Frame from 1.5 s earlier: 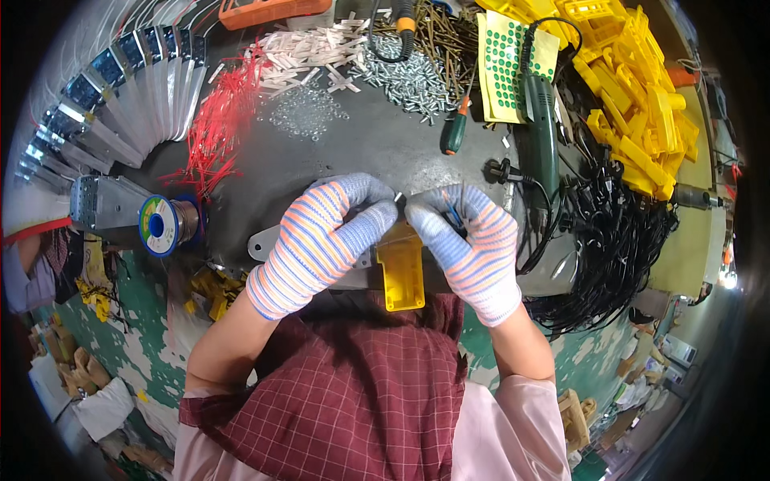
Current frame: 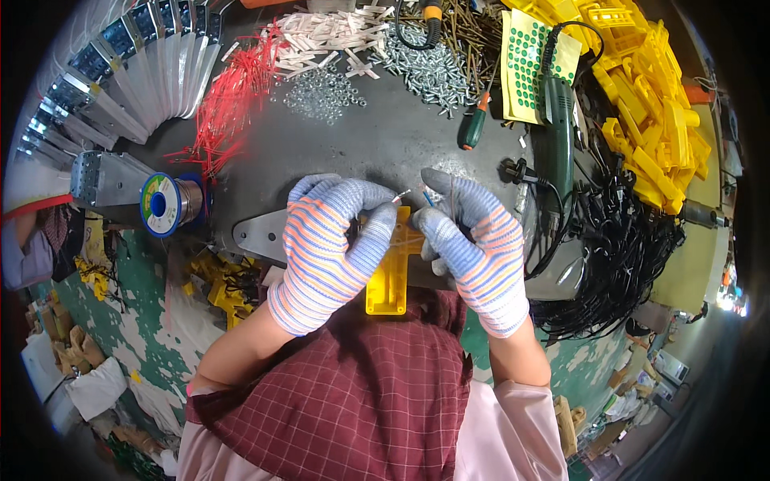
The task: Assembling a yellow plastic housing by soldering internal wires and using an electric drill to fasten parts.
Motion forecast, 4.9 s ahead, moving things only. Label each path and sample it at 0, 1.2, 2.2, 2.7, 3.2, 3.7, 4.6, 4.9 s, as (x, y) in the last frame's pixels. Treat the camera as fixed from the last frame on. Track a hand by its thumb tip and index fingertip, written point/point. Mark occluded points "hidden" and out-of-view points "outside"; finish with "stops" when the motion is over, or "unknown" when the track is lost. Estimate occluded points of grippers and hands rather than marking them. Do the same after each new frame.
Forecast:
left hand: (387, 214)/(385, 201) (396, 221)/(396, 202) (390, 222)/(394, 207) (398, 214)/(395, 204) (399, 192)/(396, 184) (399, 255)/(402, 230) (395, 250)/(393, 231) (396, 257)/(396, 239)
right hand: (424, 218)/(426, 215) (416, 224)/(421, 216) (428, 221)/(427, 213) (428, 206)/(432, 194) (466, 266)/(468, 231) (420, 255)/(429, 241) (442, 242)/(447, 231) (426, 258)/(426, 234)

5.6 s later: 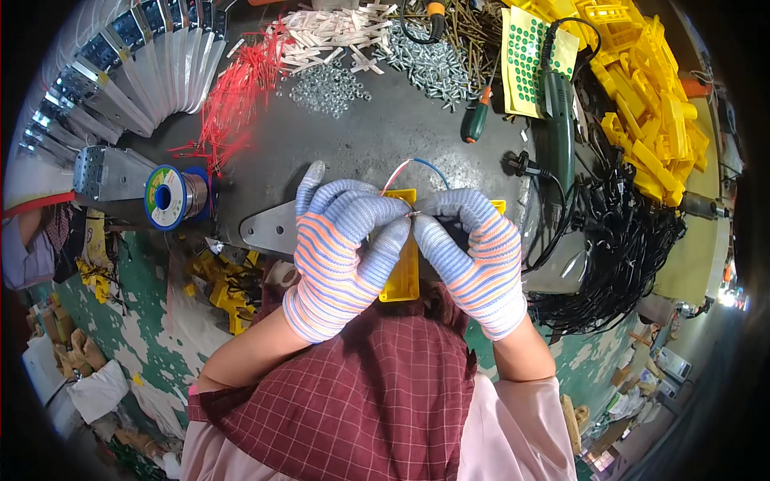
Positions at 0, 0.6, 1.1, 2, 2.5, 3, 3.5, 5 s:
yellow housing base with metal heating plate: (405, 259) (405, 259) (405, 259) (405, 259) (405, 259) (422, 208) (395, 213) (375, 203)
black power cord with plug: (562, 198) (557, 193) (558, 196) (557, 200) (561, 200) (578, 223) (565, 203) (530, 238)
left hand: (398, 226)/(398, 212) (398, 228)/(401, 211) (406, 238)/(403, 221) (402, 228)/(407, 216) (406, 229)/(404, 220) (402, 237)/(403, 230) (388, 232)/(391, 216) (163, 292)/(164, 292)
right hand: (419, 230)/(421, 212) (419, 234)/(422, 219) (422, 239)/(426, 217) (431, 228)/(428, 211) (437, 233)/(443, 218) (496, 259)/(506, 242) (483, 230)/(497, 208) (402, 373)/(401, 359)

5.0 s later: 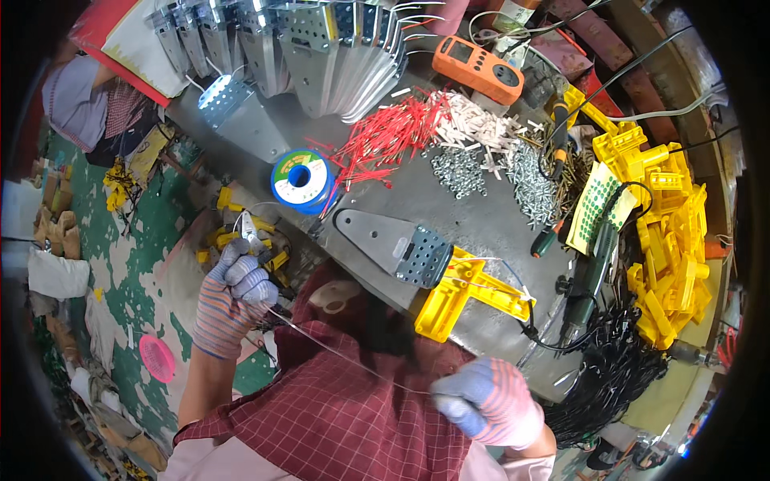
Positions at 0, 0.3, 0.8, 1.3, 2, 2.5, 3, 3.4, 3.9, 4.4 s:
black and orange soldering iron: (559, 130) (559, 130) (559, 130) (617, 303) (595, 315) (594, 318) (602, 356) (583, 357) (584, 364) (579, 367)
strand of solder wire: (343, 357) (418, 365) (446, 319) (470, 274) (481, 269) (487, 269) (480, 283) (475, 295) (482, 296) (482, 296)
left hand: (232, 249)/(237, 250) (236, 236)/(225, 209) (433, 259)/(430, 251) (454, 287)/(451, 272) (456, 280)/(469, 268) (464, 285)/(473, 268) (445, 317)/(454, 303) (453, 308)/(462, 298) stops
right hand: (436, 406)/(438, 395) (484, 373)/(489, 361) (571, 176)/(584, 145) (620, 310)/(638, 301) (610, 330)/(620, 319) (612, 335)/(620, 321) (623, 385)/(630, 370) (591, 382)/(618, 362) (603, 385)/(612, 369) (579, 375)/(602, 366)

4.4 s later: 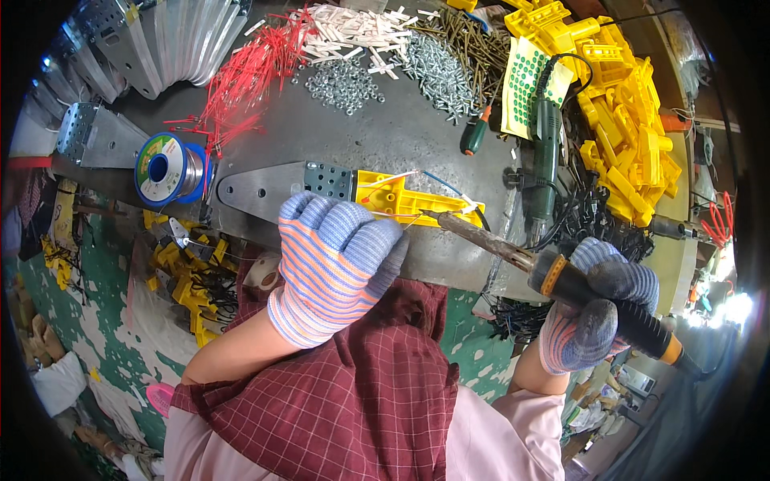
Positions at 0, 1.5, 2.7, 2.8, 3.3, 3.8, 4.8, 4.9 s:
black power cord with plug: (547, 186) (547, 186) (591, 192) (587, 188) (579, 193) (570, 201) stops
black and orange soldering iron: (565, 281) (511, 10) (463, 13) stops
left hand: (391, 246)/(392, 231) (311, 269)/(305, 245) (427, 212)/(420, 203) (431, 202)/(428, 202) (416, 219)/(432, 188) (420, 217)/(428, 193) (410, 240)/(429, 210) (426, 221)/(431, 183)
right hand: (568, 293)/(593, 272) (474, 10)/outside (486, 228)/(497, 210) (496, 226)/(506, 208) (461, 238)/(472, 227) (455, 226)/(457, 220) (442, 257)/(452, 243) (443, 259)/(453, 245)

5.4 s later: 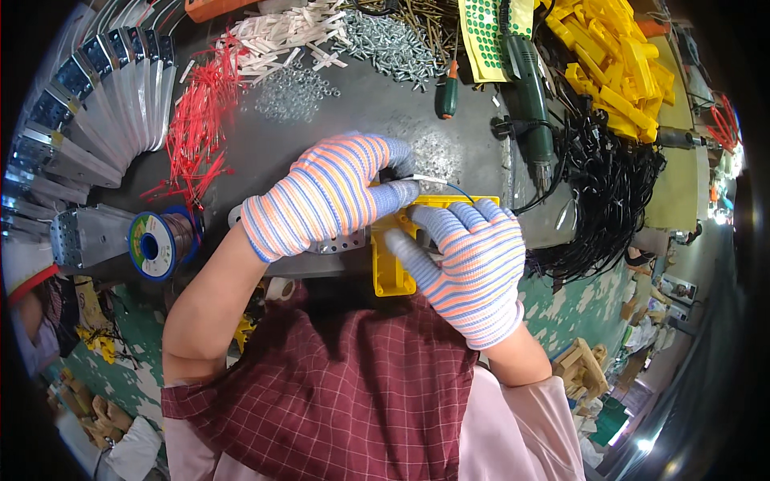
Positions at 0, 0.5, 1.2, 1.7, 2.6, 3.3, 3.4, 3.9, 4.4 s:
yellow housing base with metal heating plate: (387, 231) (387, 231) (387, 231) (387, 231) (387, 231) (391, 213) (382, 216) (368, 197) (378, 190)
black power cord with plug: (561, 156) (557, 155) (572, 143) (572, 143) (572, 143) (572, 143) (572, 143) (566, 147) (556, 139)
green and orange screwdriver: (448, 93) (448, 93) (448, 93) (635, 184) hidden hidden (424, 95) stops
left hand: (410, 192)/(396, 185) (400, 197)/(393, 179) (397, 193)/(392, 173) (391, 187)/(380, 169) (542, 319)/(544, 266) (367, 251)/(364, 177) (360, 255)/(356, 183) (343, 237)/(344, 165) (352, 231)/(360, 153)
right hand: (403, 237)/(426, 226) (421, 228)/(430, 222) (424, 233)/(428, 210) (603, 182)/(601, 131) (457, 203)/(445, 197) (409, 117)/(398, 95) (466, 142)/(456, 110) (501, 200)/(510, 183) (498, 186)/(486, 174)

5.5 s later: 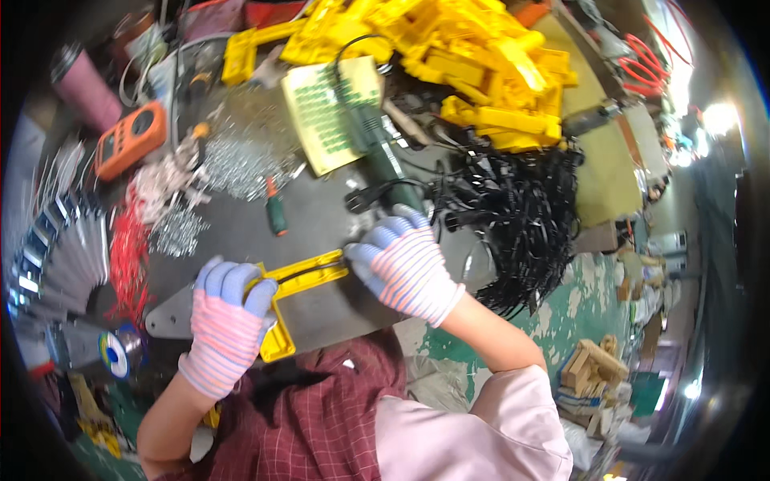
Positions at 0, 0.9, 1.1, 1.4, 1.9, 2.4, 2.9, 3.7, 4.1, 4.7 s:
yellow housing base with metal heating plate: (274, 292) (272, 283) (267, 286) (269, 292) (274, 301) (287, 302) (240, 300) (192, 309) (195, 305) (188, 320)
black power cord with plug: (423, 198) (392, 224) (392, 224) (392, 224) (392, 224) (376, 188) (427, 201) stops
green and orange screwdriver: (276, 209) (276, 209) (276, 209) (276, 209) (276, 209) (276, 209) (276, 209) (276, 209) (278, 190) (284, 163)
yellow housing cover: hidden (503, 104) (382, 139) (321, 211) (414, 162) (412, 254) (275, 304) (267, 284) (269, 294) (282, 292)
left hand: (269, 318)/(277, 289) (256, 317)/(277, 273) (251, 315)/(271, 271) (258, 313)/(278, 268) (265, 310)/(285, 270) (269, 304)/(289, 268) (285, 389)/(278, 374) (276, 340)/(292, 317) (305, 344)/(295, 313) (303, 340)/(281, 299)
right hand: (365, 265)/(357, 253) (521, 123)/(537, 104) (394, 158)/(402, 113) (314, 226)/(313, 177) (368, 167)/(357, 126) (336, 240)/(342, 230) (305, 299)/(285, 261) (296, 279)/(285, 249) (190, 234)/(197, 213) (302, 193)/(297, 180)

